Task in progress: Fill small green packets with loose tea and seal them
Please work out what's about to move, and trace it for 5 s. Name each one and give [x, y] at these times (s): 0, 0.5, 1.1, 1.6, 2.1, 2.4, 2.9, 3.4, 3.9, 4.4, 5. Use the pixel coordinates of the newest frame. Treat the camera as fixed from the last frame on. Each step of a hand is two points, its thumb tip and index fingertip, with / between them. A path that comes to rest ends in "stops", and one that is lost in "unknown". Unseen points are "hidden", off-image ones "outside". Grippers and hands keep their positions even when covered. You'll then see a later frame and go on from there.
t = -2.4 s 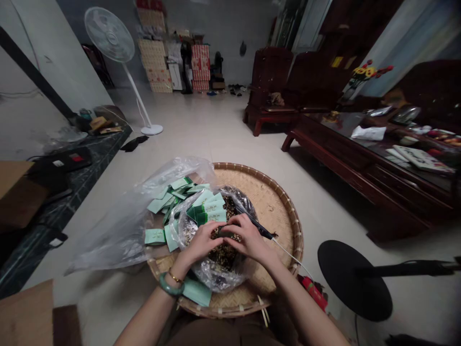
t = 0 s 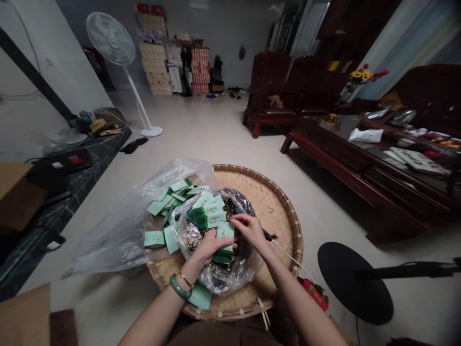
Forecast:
small green tea packet: [225, 240] [220, 236] [224, 241] [225, 239] [223, 241] [223, 241] [223, 238] [223, 241] [222, 250] [190, 197] [175, 194]
black handheld heat sealer: [267, 235] [243, 220] [234, 227] [250, 223] [236, 226] [232, 226] [244, 219] [263, 237] [263, 237] [263, 237] [243, 233]
left hand: [236, 241]/[233, 234] [232, 234]/[230, 230] [237, 243]/[232, 239] [237, 245]/[233, 241] [236, 243]/[231, 241] [235, 243]/[231, 240] [236, 240]/[231, 237] [234, 236]/[230, 230] [222, 223]/[224, 235] [179, 206]/[180, 203] [207, 220]/[209, 220]
right hand: [232, 220]/[231, 221] [244, 226]/[245, 211] [234, 232]/[229, 225] [241, 222]/[238, 220] [233, 225]/[233, 228] [230, 227]/[231, 226] [240, 219]/[240, 217] [229, 226]/[230, 229] [228, 233]/[230, 232] [239, 224]/[239, 223] [245, 235]/[244, 220]

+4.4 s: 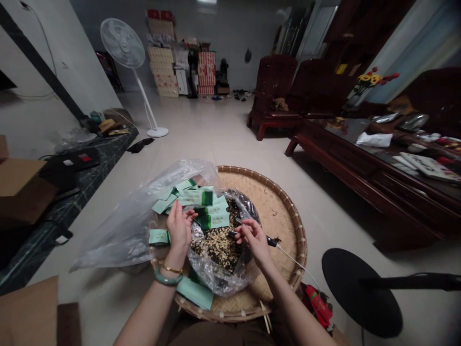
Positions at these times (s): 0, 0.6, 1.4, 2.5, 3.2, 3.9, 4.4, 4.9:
small green tea packet: [195, 197] [180, 194] stops
black handheld heat sealer: [267, 240] [247, 234] [263, 232] stops
small green tea packet: hidden [214, 208] [229, 234] [234, 238] [230, 241] [208, 224] [204, 222] [207, 221]
left hand: [184, 205]/[185, 202] [211, 220]/[213, 220] [226, 235]/[226, 232] [226, 230]/[231, 228] [227, 248]/[235, 230] [214, 229]/[208, 214] [209, 225]/[204, 211] [213, 225]/[208, 212]
right hand: [243, 225]/[243, 224] [248, 236]/[247, 221] [244, 227]/[241, 219] [237, 236]/[229, 240] [235, 239]/[225, 242] [237, 245]/[230, 227] [214, 270]/[208, 246] [225, 237]/[221, 223]

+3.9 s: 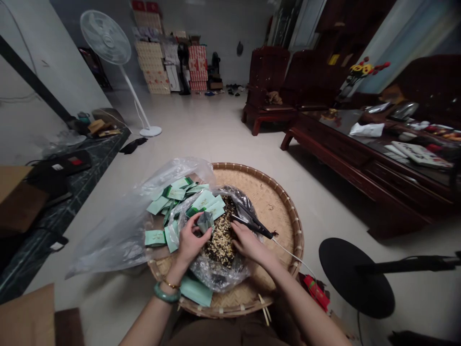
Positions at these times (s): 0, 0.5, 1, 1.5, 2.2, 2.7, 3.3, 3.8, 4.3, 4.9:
small green tea packet: [204, 223] [199, 221] [202, 219] [202, 221] [200, 220] [214, 227] [219, 228] [221, 231] [220, 230] [218, 228]
left hand: [209, 227]/[203, 213] [205, 223]/[199, 210] [208, 223]/[203, 210] [209, 224]/[203, 211] [206, 223]/[201, 209] [213, 232]/[208, 210] [215, 237]/[218, 219] [211, 238]/[221, 226] [213, 236]/[221, 226] [214, 234]/[218, 224]
right hand: [233, 242]/[226, 225] [212, 267]/[205, 244] [221, 234]/[216, 221] [226, 247]/[219, 228] [217, 249]/[206, 231] [224, 241]/[223, 229] [230, 232]/[232, 226] [239, 223]/[240, 217] [232, 228]/[226, 220] [229, 226]/[219, 219]

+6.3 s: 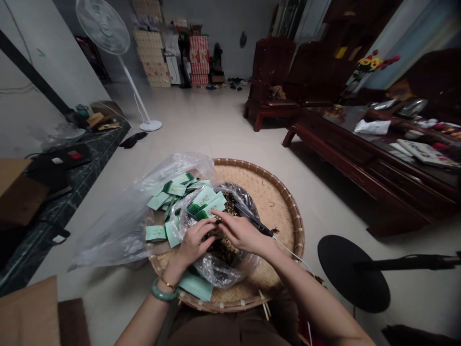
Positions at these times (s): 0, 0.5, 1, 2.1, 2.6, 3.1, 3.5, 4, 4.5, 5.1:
small green tea packet: [212, 229] [208, 226] [210, 229] [216, 231] [214, 234] [214, 236] [213, 233] [219, 219] [222, 230] [224, 231]
left hand: [213, 235]/[217, 227] [201, 227]/[205, 225] [204, 230]/[209, 229] [213, 233]/[219, 233] [212, 245]/[220, 245] [209, 244]/[217, 241] [218, 246]/[219, 231] [219, 235]/[221, 230] [212, 232]/[224, 225] [214, 236]/[225, 223]
right hand: [221, 224]/[211, 212] [225, 250]/[215, 224] [229, 237]/[225, 232] [228, 222]/[221, 218] [220, 227]/[216, 227] [219, 242]/[219, 240] [221, 231]/[223, 233] [228, 217]/[232, 221] [233, 236]/[229, 234] [235, 232]/[235, 231]

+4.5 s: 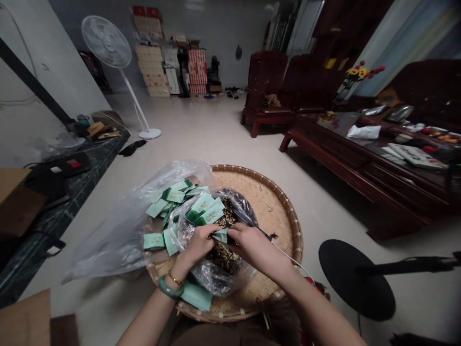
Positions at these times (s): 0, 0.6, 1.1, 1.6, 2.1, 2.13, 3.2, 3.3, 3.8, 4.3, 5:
small green tea packet: [221, 235] [223, 237] [220, 235] [219, 238] [221, 235] [221, 236] [218, 232] [217, 236] [217, 240] [220, 241] [217, 247]
left hand: [211, 238]/[223, 231] [213, 242]/[224, 228] [216, 240]/[224, 229] [224, 242]/[228, 232] [222, 239]/[223, 230] [221, 239]/[223, 229] [224, 240]/[222, 233] [223, 240]/[223, 233] [215, 238]/[220, 238] [219, 238]/[217, 236] [211, 250]/[210, 251]
right hand: [232, 242]/[227, 240] [233, 237]/[234, 237] [227, 239]/[229, 239] [229, 239]/[227, 237] [239, 238]/[235, 232] [238, 238]/[234, 230] [222, 233]/[221, 226] [224, 237]/[221, 233] [224, 241]/[220, 236] [230, 228]/[232, 227] [225, 250]/[226, 254]

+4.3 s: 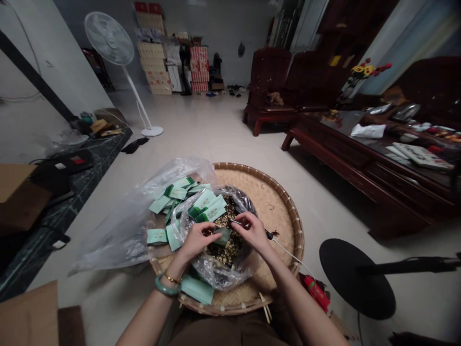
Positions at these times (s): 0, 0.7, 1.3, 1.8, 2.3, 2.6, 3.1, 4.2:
small green tea packet: [222, 236] [219, 242] [221, 231] [219, 222] stops
left hand: [221, 234]/[219, 232] [213, 245]/[213, 246] [215, 239]/[219, 242] [214, 228]/[217, 229] stops
right hand: [232, 224]/[234, 223] [227, 246]/[228, 250] [223, 240]/[221, 238] [229, 250]/[222, 234] [233, 245]/[226, 240] [238, 236]/[233, 233] [225, 245]/[220, 240] [226, 222]/[220, 220]

